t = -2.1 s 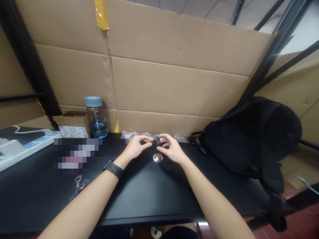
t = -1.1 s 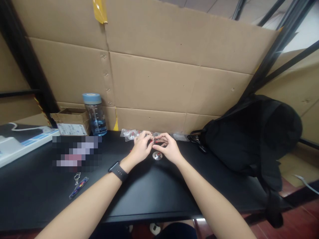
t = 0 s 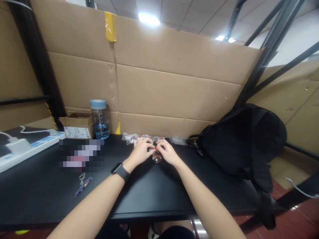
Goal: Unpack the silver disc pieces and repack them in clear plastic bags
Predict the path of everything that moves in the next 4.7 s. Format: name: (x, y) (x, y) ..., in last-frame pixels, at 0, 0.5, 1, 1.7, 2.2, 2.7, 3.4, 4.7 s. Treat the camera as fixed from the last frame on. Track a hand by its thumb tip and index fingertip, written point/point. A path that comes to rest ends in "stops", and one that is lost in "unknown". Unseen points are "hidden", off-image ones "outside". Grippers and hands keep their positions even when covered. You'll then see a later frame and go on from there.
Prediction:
silver disc: (152, 149) (150, 148) (154, 146) (156, 146) (157, 144) (186, 141) (186, 142) (163, 154)
silver disc: (157, 158) (156, 158) (158, 147) (157, 146) (159, 145) (187, 142) (187, 142) (163, 156)
clear plastic bag: (178, 140) (178, 140) (178, 140) (178, 140) (178, 140) (178, 140) (178, 139) (152, 149)
short red cord: (156, 149) (149, 145) (154, 144) hidden hidden hidden hidden hidden
left hand: (155, 150)/(155, 150) (149, 146)/(149, 148) (154, 146)/(154, 147) (154, 145)/(154, 145) (155, 145)/(155, 146) (154, 146)/(154, 147) (154, 146)/(154, 148) (152, 163)/(159, 160)
right hand: (157, 146)/(157, 149) (158, 156)/(157, 157) (157, 145)/(159, 146) (157, 146)/(159, 146) (157, 149)/(155, 140) (183, 145)/(183, 139) (185, 145)/(185, 141) (163, 161)/(160, 153)

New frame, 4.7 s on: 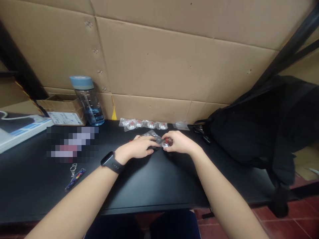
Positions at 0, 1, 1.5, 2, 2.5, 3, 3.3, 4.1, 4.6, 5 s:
silver disc: (166, 141) (159, 141) (157, 136) (156, 136) (157, 138) (155, 136) (155, 136) (142, 129) stops
silver disc: (165, 144) (159, 142) hidden hidden hidden hidden hidden hidden hidden hidden
clear plastic bag: (153, 138) (153, 141) (157, 143) (156, 136) (156, 138) (155, 136) (154, 137) (141, 129) stops
left hand: (153, 151)/(161, 148) (149, 152)/(159, 156) (144, 142)/(154, 145) (150, 140)/(150, 140) (150, 139)/(155, 136) (149, 138)/(154, 132) (148, 136)/(150, 128) (139, 129)/(138, 122) (141, 134)/(140, 135) (140, 139)/(140, 141)
right hand: (166, 149)/(162, 141) (158, 146)/(158, 135) (163, 134)/(160, 130) (162, 141)/(163, 141) (162, 139)/(160, 134) (161, 138)/(158, 134) (160, 138)/(157, 131) (165, 133)/(164, 126) (173, 148)/(169, 139) (171, 143)/(168, 136)

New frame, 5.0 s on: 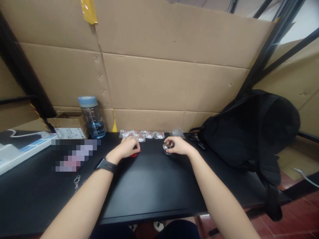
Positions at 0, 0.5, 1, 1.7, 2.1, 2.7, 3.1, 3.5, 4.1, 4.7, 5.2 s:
silver disc: (167, 147) (159, 140) (153, 141) (153, 142) (151, 143) (157, 152) stops
silver disc: hidden hidden hidden hidden hidden hidden (168, 150) (167, 149) (159, 139) (155, 140) (155, 141)
short red cord: (138, 152) (148, 142) (151, 142) (154, 141) (155, 141) (160, 149) (161, 149) (161, 149) hidden hidden hidden
short red cord: hidden hidden hidden hidden hidden hidden (139, 149) (141, 148) (149, 140) (151, 140) (154, 141)
left hand: (139, 149)/(139, 151) (148, 142)/(148, 143) (152, 142)/(152, 143) (152, 142)/(153, 143) (154, 145)/(156, 141) (135, 149)/(138, 148) (137, 150)/(138, 149) (141, 146)/(140, 149) (151, 141)/(151, 141) stops
right hand: (167, 152)/(165, 144) (158, 147)/(157, 136) (153, 148)/(154, 137) (156, 140)/(154, 145) (156, 142)/(156, 147) (161, 148)/(161, 150) (171, 155)/(166, 149) (169, 153)/(166, 147) (159, 145)/(158, 136) (153, 147)/(155, 137) (156, 139)/(155, 143)

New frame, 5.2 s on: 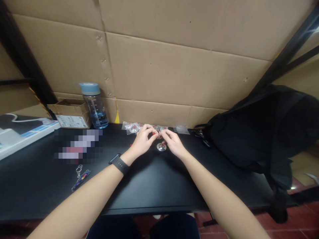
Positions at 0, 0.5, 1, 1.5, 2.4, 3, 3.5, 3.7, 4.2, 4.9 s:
silver disc: (161, 147) (161, 147) (161, 147) (160, 139) (165, 135) (175, 133) (183, 131) (185, 130) (166, 137) (164, 142)
silver disc: (159, 135) (156, 141) (150, 139) (153, 137) (164, 133) hidden hidden hidden hidden hidden
clear plastic bag: (182, 130) (182, 130) (182, 130) (182, 130) (182, 130) (182, 130) (181, 131) (180, 129) (161, 137) (157, 142)
short red cord: (159, 135) (159, 139) (153, 140) (155, 138) (159, 135) hidden hidden hidden hidden hidden
left hand: (158, 135)/(158, 136) (159, 140)/(159, 138) (154, 139)/(154, 140) (153, 136)/(152, 137) (156, 137)/(156, 136) (154, 138)/(154, 138) (153, 139)/(154, 139) (154, 140)/(155, 139) (157, 139)/(161, 135) (151, 142)/(153, 143)
right hand: (162, 134)/(160, 137) (160, 138)/(160, 140) (159, 142)/(159, 141) (163, 140)/(163, 141) (163, 136)/(161, 130) (189, 136)/(188, 126) (187, 134)/(186, 127) (184, 132)/(185, 126) (165, 141)/(165, 132) (163, 148)/(163, 142)

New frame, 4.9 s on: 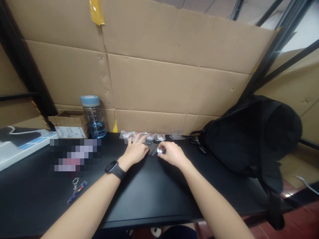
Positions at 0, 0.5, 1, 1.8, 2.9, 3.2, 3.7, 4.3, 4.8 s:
silver disc: (160, 150) (159, 158) (157, 155) (152, 155) (153, 150) stops
left hand: (148, 150)/(150, 151) (151, 159)/(152, 155) (149, 161)/(152, 155) (148, 155)/(152, 153) (147, 162)/(152, 151) (147, 162)/(153, 151) (147, 153)/(152, 148) (149, 149)/(145, 147) (151, 149)/(151, 148)
right hand: (160, 155)/(160, 149) (157, 164)/(158, 159) (158, 161)/(157, 154) (153, 161)/(154, 153) (154, 154)/(155, 148) (154, 150)/(154, 145) (161, 153)/(158, 149) (159, 148)/(160, 147) (158, 151)/(153, 147)

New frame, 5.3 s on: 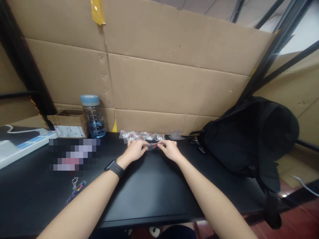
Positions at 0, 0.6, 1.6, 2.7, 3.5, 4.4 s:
silver disc: hidden hidden (167, 151) (160, 143) (155, 143) (153, 149)
short red cord: hidden hidden (133, 153) (149, 145) (152, 144) (156, 144)
left hand: (148, 148)/(150, 146) (144, 145)/(147, 144) (131, 153)/(133, 151) (149, 147)/(148, 146) (153, 145)/(154, 145) (154, 144)/(155, 144)
right hand: (158, 145)/(157, 146) (156, 153)/(153, 151) (169, 157)/(165, 149) (162, 150)/(159, 141) (154, 150)/(155, 141) (156, 147)/(155, 149)

